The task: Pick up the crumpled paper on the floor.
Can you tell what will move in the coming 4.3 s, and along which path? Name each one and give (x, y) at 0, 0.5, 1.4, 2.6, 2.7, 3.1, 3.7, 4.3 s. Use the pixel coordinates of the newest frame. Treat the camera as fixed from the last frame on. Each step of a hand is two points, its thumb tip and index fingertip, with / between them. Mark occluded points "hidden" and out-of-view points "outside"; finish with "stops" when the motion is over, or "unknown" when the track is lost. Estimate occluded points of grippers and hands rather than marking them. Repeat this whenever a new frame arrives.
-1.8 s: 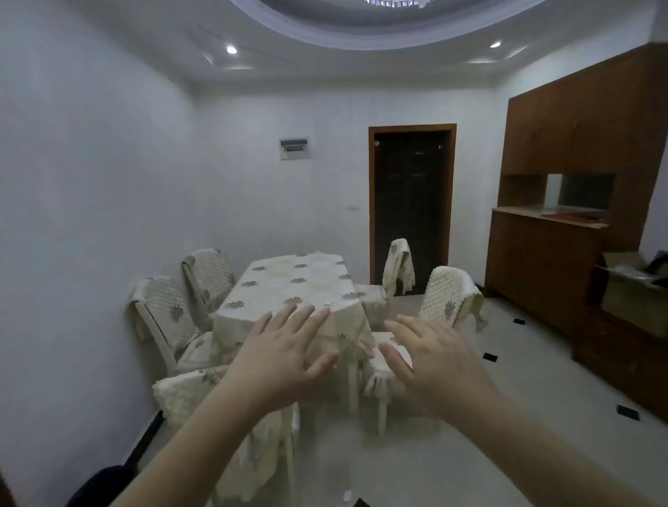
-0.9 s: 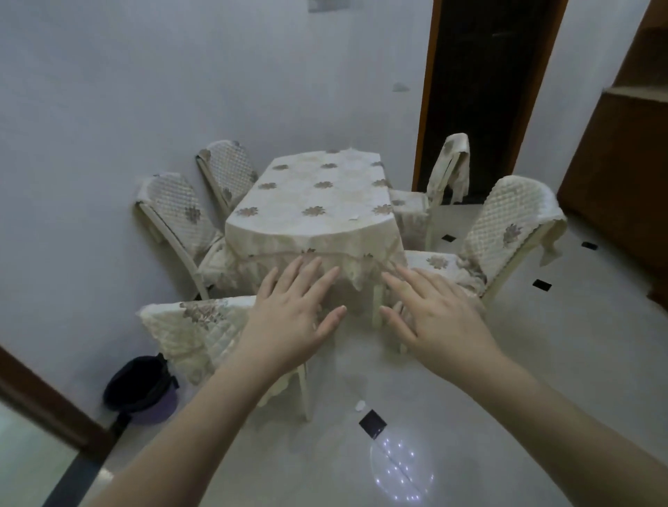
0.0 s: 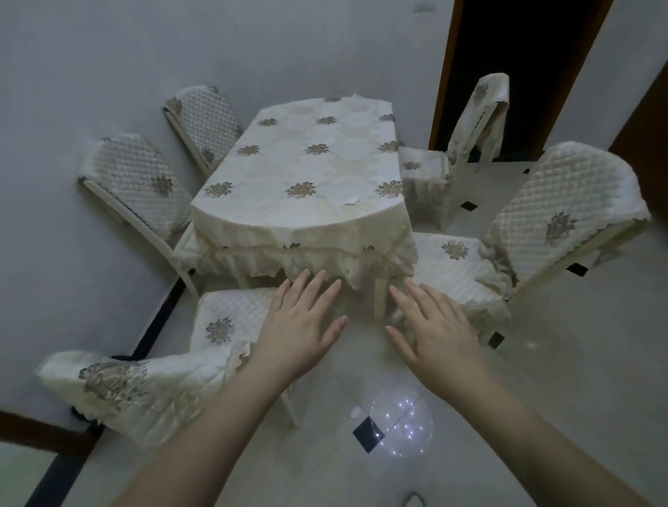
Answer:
crumpled white paper: (356, 412) (356, 412) (356, 412) (356, 417) (357, 420) (365, 388) (411, 258) (441, 193)
left hand: (343, 314)/(336, 281) (337, 291)/(329, 266) (330, 332)/(323, 319) (340, 390)/(336, 379) (339, 390)/(336, 379) (346, 374)/(342, 365) (381, 252)/(373, 244) (390, 213)/(380, 205)
right hand: (391, 325)/(396, 293) (371, 292)/(371, 269) (345, 329)/(343, 318) (361, 418)/(356, 407) (362, 421)/(357, 412) (365, 390)/(368, 390) (406, 262)/(403, 264) (431, 194)/(427, 196)

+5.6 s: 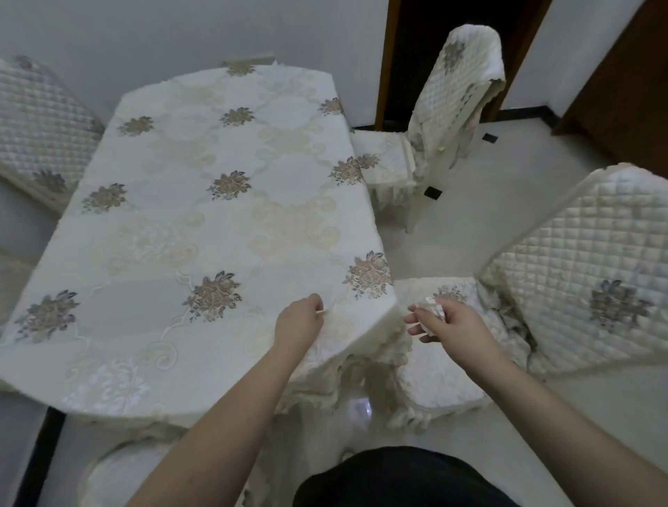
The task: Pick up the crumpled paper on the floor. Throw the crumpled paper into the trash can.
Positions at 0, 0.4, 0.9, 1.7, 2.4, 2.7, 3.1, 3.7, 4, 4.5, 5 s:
crumpled white paper: (432, 312) (484, 321) outside outside outside outside outside outside outside outside (660, 18)
white paper scrap: (320, 312) (399, 301) outside outside outside outside outside outside outside outside (657, 16)
left hand: (315, 312)/(317, 309) (394, 299)/(401, 292) outside/(653, 369) outside outside outside outside outside outside outside (648, 4)/(638, 10)
right hand: (418, 310)/(410, 312) (472, 317)/(462, 314) outside outside outside outside outside outside outside outside (654, 12)/(640, 14)

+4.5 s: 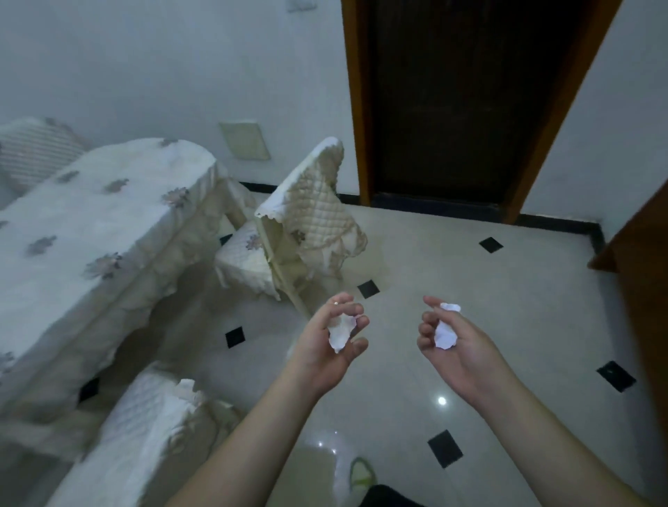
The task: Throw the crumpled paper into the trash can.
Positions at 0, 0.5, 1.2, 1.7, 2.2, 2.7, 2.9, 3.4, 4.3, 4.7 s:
crumpled white paper: (446, 327) (349, 209) (380, 132) (411, 106) (397, 81) (388, 79) (384, 74) (346, 80) (323, 143) (336, 186)
white paper scrap: (340, 330) (268, 221) (324, 140) (361, 104) (353, 90) (349, 81) (348, 75) (314, 83) (298, 143) (306, 176)
left hand: (359, 312)/(349, 299) (274, 197)/(274, 199) (328, 122)/(325, 125) (365, 87)/(361, 95) (353, 79)/(357, 76) (347, 74)/(352, 70) (346, 68)/(347, 65) (308, 79)/(310, 73) (292, 140)/(292, 138) (302, 172)/(304, 172)
right hand: (428, 310)/(422, 299) (333, 200)/(331, 196) (369, 121)/(362, 123) (402, 96)/(395, 100) (389, 75)/(384, 78) (380, 74)/(374, 76) (376, 70)/(371, 72) (338, 79)/(335, 81) (315, 145)/(316, 148) (331, 189)/(332, 191)

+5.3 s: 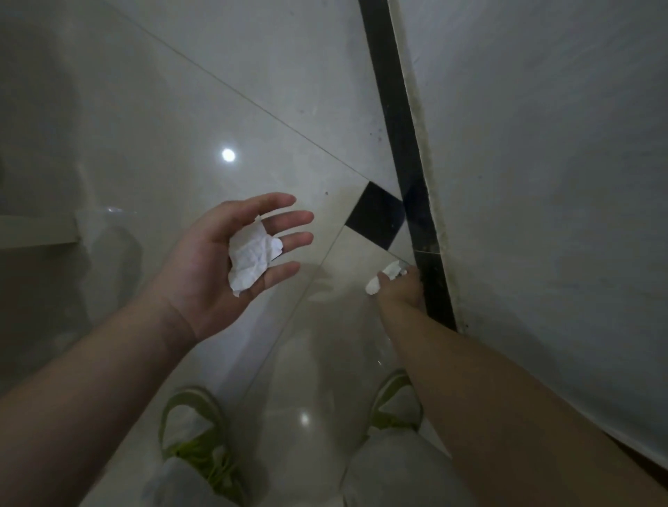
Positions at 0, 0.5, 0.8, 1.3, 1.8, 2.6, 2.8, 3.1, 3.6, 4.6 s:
white paper scrap: (252, 256) (142, 387) hidden hidden hidden hidden hidden hidden hidden hidden
small crumpled white paper: (384, 277) (386, 291) outside hidden hidden hidden hidden hidden hidden hidden
left hand: (264, 206)/(298, 198) (145, 263)/(224, 221) unknown
right hand: (381, 274)/(401, 270) (394, 279)/(395, 281) unknown

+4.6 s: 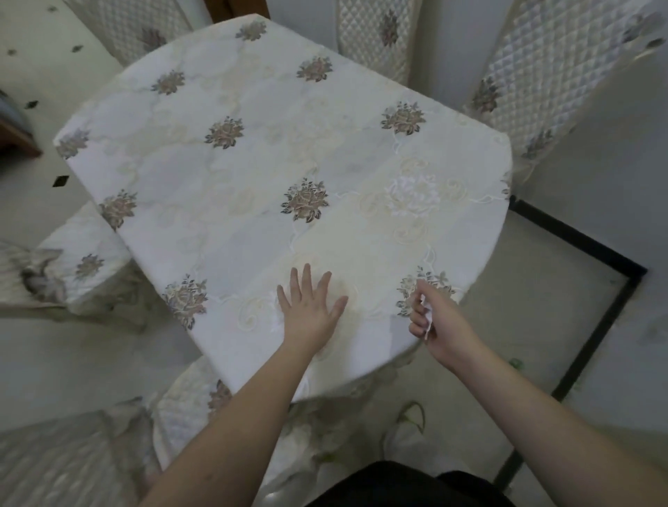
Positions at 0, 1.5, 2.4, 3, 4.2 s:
crumpled white paper: (426, 314) (432, 309) (455, 320) (482, 397) outside
clear plastic wrapper: hidden (324, 299) (342, 308) (345, 312) (558, 336)
left hand: (341, 295)/(326, 274) (331, 298)/(329, 301) (342, 314)/(336, 308) (369, 323)/(358, 323) (614, 315)/(600, 335)
right hand: (414, 282)/(421, 297) (415, 278)/(425, 293) (443, 283)/(448, 300) (491, 352)/(479, 370) outside

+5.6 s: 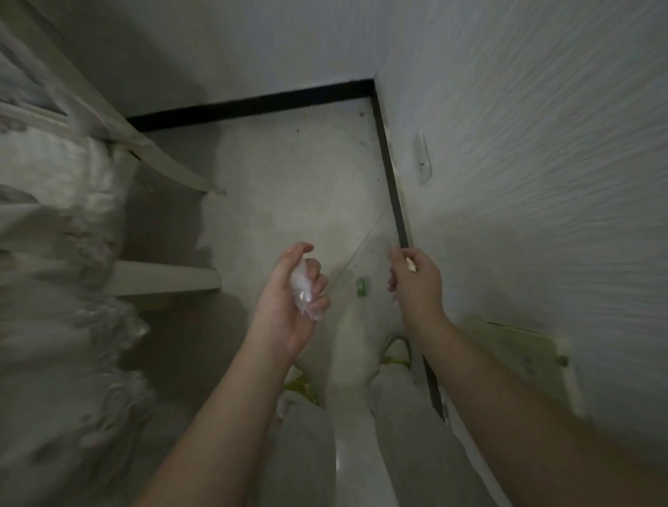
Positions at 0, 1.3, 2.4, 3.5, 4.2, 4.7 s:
left hand: (309, 250)/(312, 253) (318, 266)/(319, 267) unknown
right hand: (393, 248)/(388, 257) (364, 272)/(365, 276) unknown

